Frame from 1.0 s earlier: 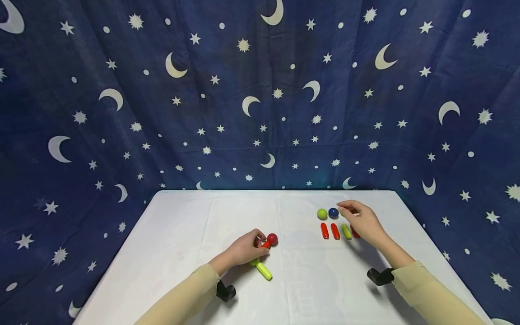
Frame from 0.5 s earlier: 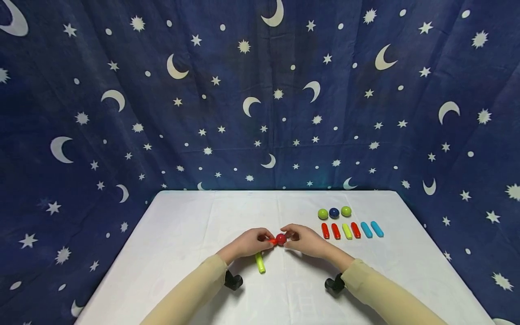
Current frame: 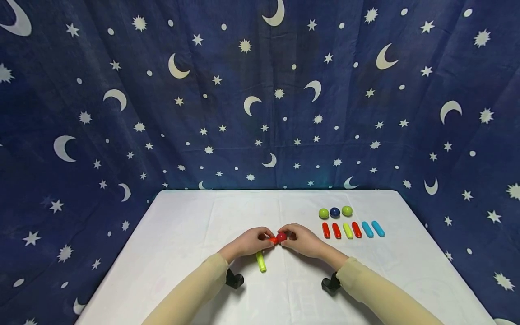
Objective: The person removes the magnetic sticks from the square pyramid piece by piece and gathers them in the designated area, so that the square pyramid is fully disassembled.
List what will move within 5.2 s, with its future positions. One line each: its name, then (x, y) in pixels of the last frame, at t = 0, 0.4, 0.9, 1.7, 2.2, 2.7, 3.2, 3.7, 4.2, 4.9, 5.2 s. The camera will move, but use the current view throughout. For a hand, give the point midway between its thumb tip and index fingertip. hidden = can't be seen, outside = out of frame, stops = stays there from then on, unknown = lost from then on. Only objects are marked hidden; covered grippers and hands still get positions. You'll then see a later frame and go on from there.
red magnetic ball: (281, 237) (282, 237) (284, 237) (347, 197) (358, 204) (360, 209) (360, 210) (359, 209) stops
green magnetic ball: hidden hidden hidden hidden hidden hidden hidden hidden hidden (257, 245) (270, 240)
left hand: (276, 244) (276, 244) (275, 247) (275, 247) (275, 247) (275, 246) (275, 247) (275, 247) (272, 243) (261, 246) (274, 241)
right hand: (281, 240) (281, 241) (283, 239) (350, 197) (364, 205) (366, 211) (366, 212) (367, 211) (373, 203) (312, 214) (289, 240)

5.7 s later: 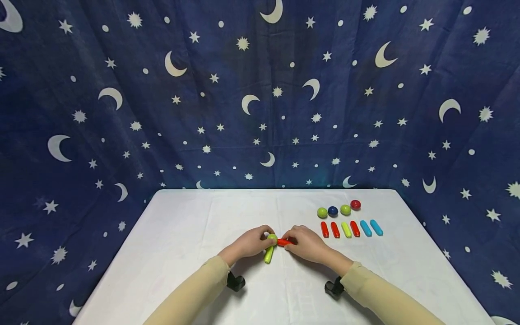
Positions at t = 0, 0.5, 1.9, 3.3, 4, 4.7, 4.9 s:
red magnetic stick: (284, 242) (287, 234) (386, 223) (388, 227) stops
green magnetic ball: (271, 239) (272, 239) (272, 239) (277, 241) (284, 243) (285, 245) (292, 233)
left hand: (277, 241) (277, 241) (277, 241) (279, 241) (275, 249) stops
right hand: (286, 246) (289, 238) (395, 227) (350, 207) (284, 245) (286, 246) (293, 235)

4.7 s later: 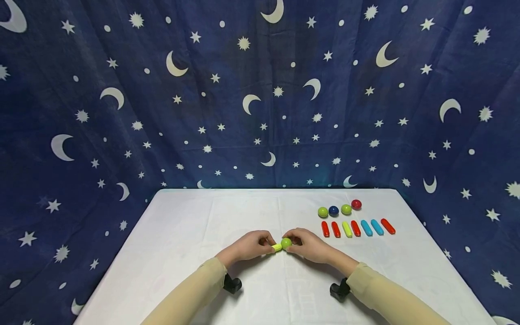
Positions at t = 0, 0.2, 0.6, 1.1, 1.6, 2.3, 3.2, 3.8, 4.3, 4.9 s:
green magnetic ball: (286, 244) (293, 232) (344, 201) (376, 202) (370, 206) stops
yellow-green magnetic stick: (276, 247) (276, 249) (276, 248) (275, 248) (276, 249) (275, 248) (276, 249) (276, 249) (281, 248) (308, 234)
left hand: (276, 251) (277, 252) (276, 252) (276, 252) (276, 252) (276, 252) (276, 252) (276, 253) (281, 250) (309, 237)
right hand: (286, 245) (293, 234) (347, 201) (383, 203) (376, 207) (376, 208) (376, 210) (381, 203) (359, 205) (336, 243)

